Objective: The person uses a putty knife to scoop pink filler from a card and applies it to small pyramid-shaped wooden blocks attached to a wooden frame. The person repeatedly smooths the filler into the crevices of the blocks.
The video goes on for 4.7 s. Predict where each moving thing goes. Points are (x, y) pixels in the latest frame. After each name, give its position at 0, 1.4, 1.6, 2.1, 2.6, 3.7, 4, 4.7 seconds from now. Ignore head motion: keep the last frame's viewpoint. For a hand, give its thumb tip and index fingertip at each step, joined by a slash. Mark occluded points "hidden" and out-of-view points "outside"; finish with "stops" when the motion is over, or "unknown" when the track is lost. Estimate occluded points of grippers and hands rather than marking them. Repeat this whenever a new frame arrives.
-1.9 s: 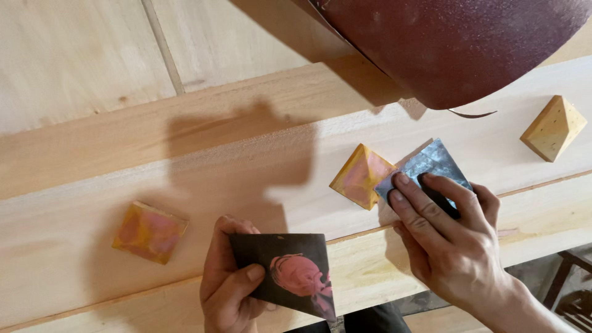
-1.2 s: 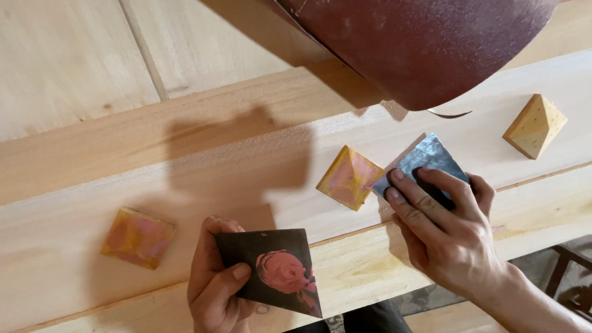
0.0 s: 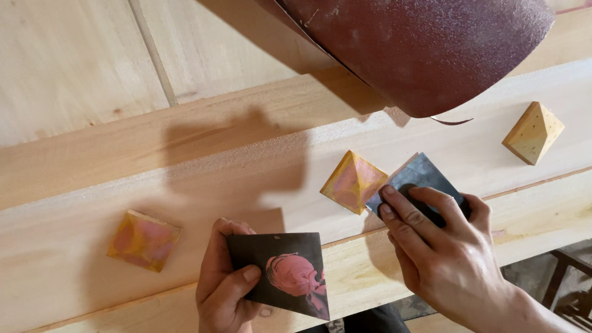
dark metal card with a blob of pink filler: (281, 270) (282, 270) (284, 271) (274, 266) (416, 225) (460, 205) (469, 214) (453, 216)
flat blue-grey steel putty knife: (416, 198) (411, 209) (412, 203) (516, 234) (591, 169) (573, 157) (568, 166) outside
left hand: (252, 269)/(245, 230) (252, 272)/(246, 234) (256, 272)/(250, 232) (253, 269)/(250, 228) (391, 219)/(383, 186) (436, 193)/(434, 177) (443, 202)/(443, 185) (428, 203)/(428, 187)
right hand: (395, 234)/(386, 207) (389, 240)/(387, 205) (388, 233)/(386, 199) (509, 260)/(507, 217) outside/(586, 153) (556, 180)/(553, 141) (559, 196)/(545, 148) (577, 185)/(576, 137)

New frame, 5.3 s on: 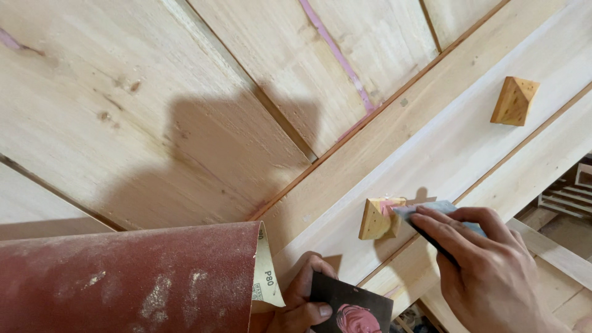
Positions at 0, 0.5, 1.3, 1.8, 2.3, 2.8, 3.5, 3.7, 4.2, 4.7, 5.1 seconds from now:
dark metal card with a blob of pink filler: (349, 310) (349, 310) (351, 306) (349, 279) (370, 283) (407, 281) (373, 324) (378, 318) stops
flat blue-grey steel putty knife: (437, 227) (422, 235) (429, 242) (414, 300) (462, 267) (472, 264) (412, 208) (410, 202) (414, 210) (415, 208) (419, 205)
left hand: (322, 312)/(328, 280) (324, 312)/(328, 280) (329, 301)/(327, 271) (329, 287)/(318, 262) (353, 302)/(327, 276) (401, 306)/(369, 287) (356, 328)/(347, 305) (357, 320)/(348, 296) (358, 320)/(349, 296) (358, 317)/(349, 295) (358, 322)/(348, 298)
right hand: (440, 247)/(419, 215) (424, 254)/(400, 221) (438, 263)/(419, 230) (424, 315)/(417, 275) (480, 277)/(452, 254) (497, 275)/(455, 256) (446, 218)/(384, 224) (444, 212)/(378, 215) (442, 223)/(381, 221) (447, 221)/(385, 219) (453, 215)/(383, 216)

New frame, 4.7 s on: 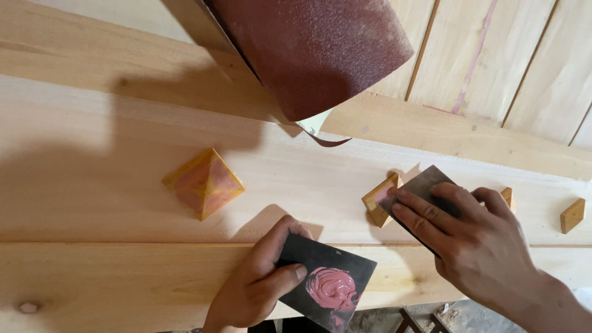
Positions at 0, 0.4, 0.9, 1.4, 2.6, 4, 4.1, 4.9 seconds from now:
dark metal card with a blob of pink filler: (322, 279) (322, 280) (325, 278) (356, 247) outside (388, 289) (387, 289) (386, 293)
flat blue-grey steel putty knife: (426, 205) (433, 203) (431, 222) (429, 264) (459, 237) (413, 188) (417, 189) (419, 200)
left hand: (299, 271)/(306, 246) (299, 273)/(306, 246) (302, 269)/(308, 243) (335, 257)/(324, 236) outside (381, 292)/(362, 276) (376, 290)/(358, 277) (374, 292)/(358, 280)
right hand: (437, 236)/(397, 199) (447, 232)/(397, 194) (447, 244)/(417, 208) (433, 278)/(420, 232) (455, 237)/(439, 204) (427, 198)/(395, 201) (433, 200)/(398, 203) (438, 207)/(396, 215)

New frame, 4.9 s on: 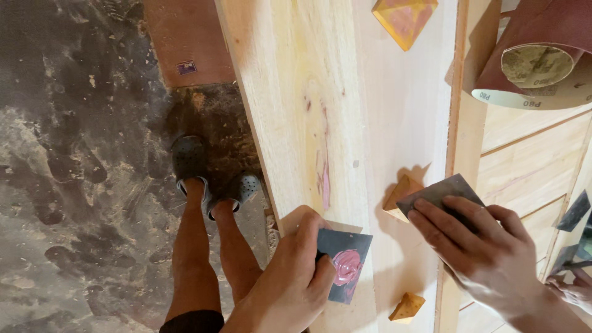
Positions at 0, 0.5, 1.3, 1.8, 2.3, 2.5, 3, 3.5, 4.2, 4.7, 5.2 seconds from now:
dark metal card with a blob of pink filler: (339, 262) (340, 260) (335, 239) (352, 244) (380, 267) (373, 263) (363, 235) (352, 204) (329, 203) (315, 199) (314, 200)
flat blue-grey steel putty knife: (444, 212) (446, 212) (427, 273) (355, 311) (405, 298) (405, 297) (386, 303) (419, 272) (424, 255) (413, 244) (414, 242)
left hand: (327, 253)/(324, 231) (327, 252)/(321, 230) (311, 238)/(307, 207) (329, 248)/(323, 212) (362, 251)/(370, 221) (355, 249)/(359, 220) (345, 226)/(346, 197) (338, 190)/(339, 163) (326, 176)/(334, 156) (311, 170)/(321, 146) (311, 172)/(318, 151)
right hand: (439, 233)/(415, 208) (440, 232)/(417, 208) (424, 276)/(427, 243) (357, 316)/(359, 277) (408, 296)/(425, 266) (402, 295)/(417, 263) (389, 311)/(406, 281) (420, 289)/(421, 261) (403, 254)/(424, 236) (387, 240)/(407, 225) (390, 240)/(407, 223)

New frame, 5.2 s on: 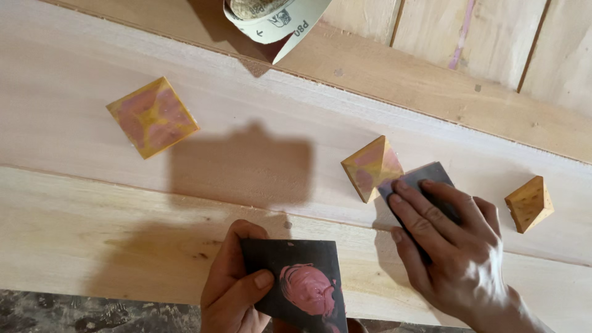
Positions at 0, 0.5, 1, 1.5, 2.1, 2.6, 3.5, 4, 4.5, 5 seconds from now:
dark metal card with a blob of pink filler: (296, 282) (295, 281) (289, 282) (290, 279) (335, 264) (410, 288) (469, 251) (482, 252) stops
flat blue-grey steel putty knife: (421, 202) (429, 190) (447, 185) (435, 193) (453, 295) (476, 318) outside (578, 197) outside outside
left hand: (266, 275)/(263, 239) (266, 274)/(262, 235) (263, 275)/(258, 235) (263, 272)/(259, 234) (309, 277)/(297, 243) (395, 306)/(374, 264) (444, 242)/(431, 211) (452, 240)/(440, 210) stops
right hand: (398, 224)/(395, 194) (405, 223)/(395, 201) (418, 216)/(411, 194) (407, 225)/(403, 194) outside/(431, 287) outside/(452, 313) (588, 246)/(576, 208) (551, 236)/(536, 199) (568, 226)/(549, 193) (570, 231)/(547, 196)

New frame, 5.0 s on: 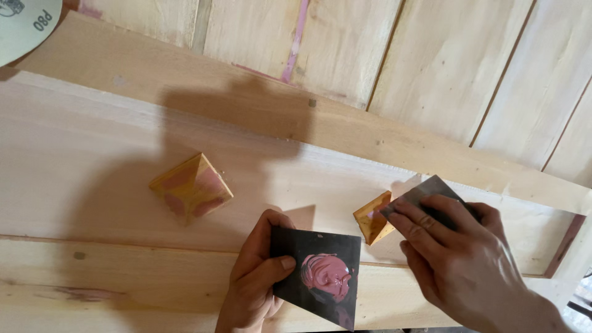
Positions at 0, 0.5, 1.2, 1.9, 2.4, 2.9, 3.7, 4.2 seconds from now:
dark metal card with a blob of pink filler: (315, 272) (316, 269) (309, 242) (305, 225) (428, 271) (402, 283) (299, 278) (302, 276)
flat blue-grey steel putty knife: (430, 211) (421, 213) (394, 276) (456, 248) (503, 237) (485, 248) (403, 209) (407, 212)
left hand: (290, 261)/(289, 227) (290, 261)/(289, 226) (287, 251)/(275, 229) (276, 230)/(267, 204) (402, 266)/(396, 241) (379, 282)/(365, 265) (301, 288)/(277, 286) (300, 283)/(278, 283)
right hand: (407, 250)/(392, 215) (397, 244)/(387, 210) (437, 269)/(396, 236) (475, 247)/(469, 225) (493, 224)/(499, 192) (487, 251)/(485, 215) (430, 224)/(374, 214) (434, 223)/(376, 214)

